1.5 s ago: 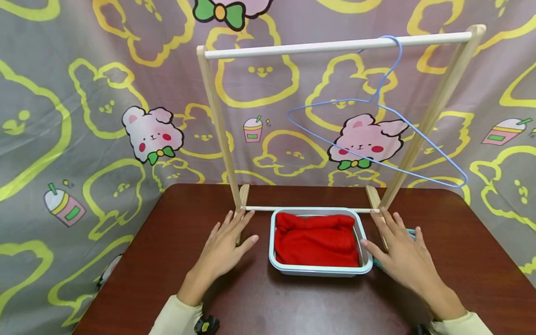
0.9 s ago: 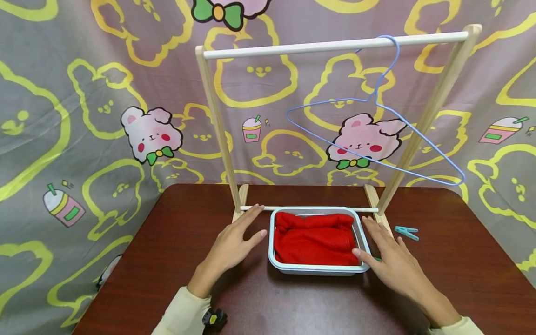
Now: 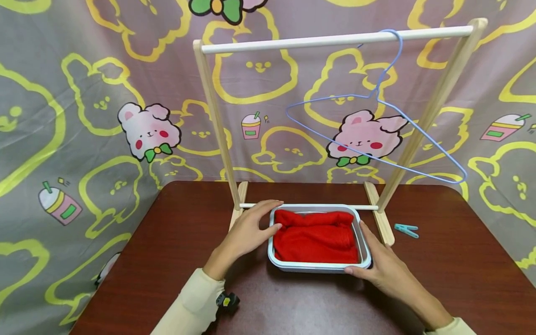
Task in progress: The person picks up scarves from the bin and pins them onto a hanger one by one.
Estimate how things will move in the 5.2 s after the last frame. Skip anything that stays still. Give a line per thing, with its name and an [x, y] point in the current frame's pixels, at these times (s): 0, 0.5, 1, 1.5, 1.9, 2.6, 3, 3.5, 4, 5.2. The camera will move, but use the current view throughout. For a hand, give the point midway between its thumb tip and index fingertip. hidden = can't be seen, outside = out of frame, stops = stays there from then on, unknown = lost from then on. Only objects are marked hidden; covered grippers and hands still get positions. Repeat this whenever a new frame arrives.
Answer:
red scarf: [315, 237] [315, 237] [316, 238] [317, 238] [317, 238] [317, 238] [317, 232] [316, 226] stops
left hand: [282, 215] [293, 217] [300, 219] [302, 222] [301, 222] [301, 219] [301, 209] [298, 198] [294, 200] [283, 207]

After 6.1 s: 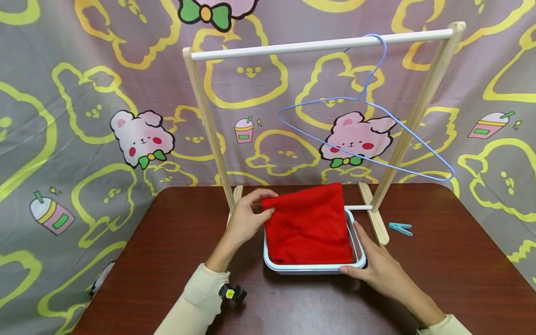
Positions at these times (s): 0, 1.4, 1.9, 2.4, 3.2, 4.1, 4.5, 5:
red scarf: [307, 225] [285, 205] [268, 198] [255, 193] [241, 192] stops
left hand: [275, 203] [259, 171] [238, 159] [219, 150] [201, 147] stops
right hand: [347, 244] [347, 244] [347, 243] [352, 235] [377, 197] [401, 137] [401, 137] [393, 149]

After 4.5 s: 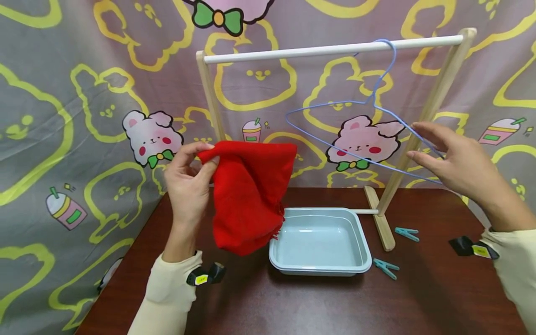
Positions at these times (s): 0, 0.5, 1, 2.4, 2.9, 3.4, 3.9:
red scarf: [250, 194] [251, 194] [251, 194] [256, 195] [257, 195] [257, 193] [264, 184]
blue wire hanger: [373, 130] [371, 132] [370, 132] [370, 129] [365, 131] [354, 145] [342, 159]
left hand: [214, 150] [214, 150] [215, 150] [229, 152] [230, 152] [230, 150] [230, 140]
right hand: [409, 140] [401, 153] [399, 153] [405, 147] [403, 150] [394, 161] [379, 176]

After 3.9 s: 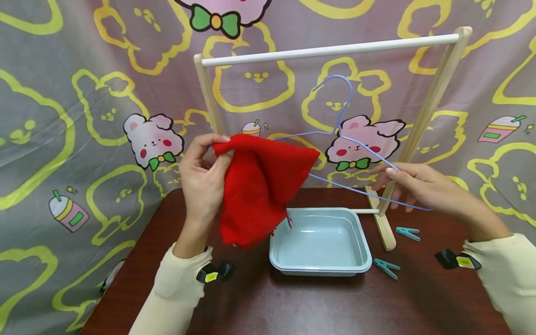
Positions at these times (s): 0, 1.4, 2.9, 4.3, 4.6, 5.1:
red scarf: [261, 184] [297, 176] [294, 185] [287, 192] [291, 197] [304, 215]
blue wire hanger: [339, 159] [316, 202] [314, 199] [310, 189] [313, 186] [313, 185]
left hand: [228, 142] [263, 124] [264, 134] [268, 143] [280, 150] [299, 170]
right hand: [377, 175] [347, 210] [352, 218] [353, 208] [364, 209] [369, 209]

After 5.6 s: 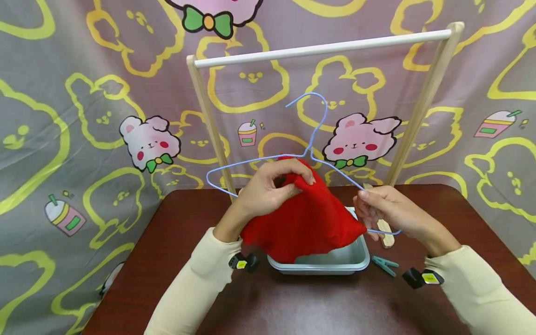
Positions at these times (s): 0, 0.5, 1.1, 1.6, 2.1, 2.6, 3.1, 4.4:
red scarf: [301, 220] [306, 214] [309, 212] [304, 207] [314, 204] [318, 204] [322, 209] [320, 213]
blue wire hanger: [306, 185] [321, 166] [323, 160] [323, 151] [326, 128] [329, 127] [328, 133] [327, 138]
left hand: [308, 185] [281, 173] [279, 167] [267, 161] [267, 157] [273, 159] [273, 162] [287, 173]
right hand: [363, 208] [375, 197] [381, 192] [386, 181] [395, 154] [402, 153] [404, 159] [398, 160]

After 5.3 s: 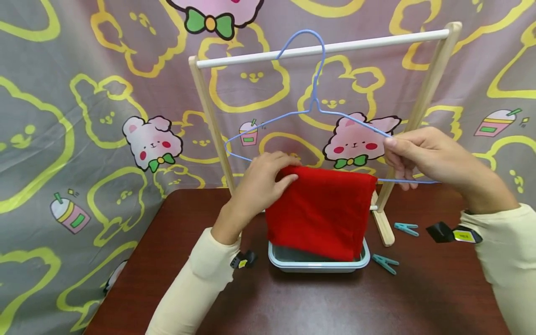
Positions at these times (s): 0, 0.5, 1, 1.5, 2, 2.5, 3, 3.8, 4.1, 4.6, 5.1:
blue wire hanger: [320, 138] [312, 139] [311, 138] [310, 137] [321, 134] [331, 132] [336, 131] [334, 131] [329, 132] [322, 130] [321, 130]
left hand: [301, 171] [351, 181] [360, 180] [362, 177] [322, 175] [298, 167] [277, 167] [255, 135] [251, 137] [238, 135] [236, 136]
right hand: [393, 158] [386, 157] [384, 156] [383, 154] [396, 155] [408, 154] [416, 153] [413, 151] [404, 149] [398, 143] [397, 145]

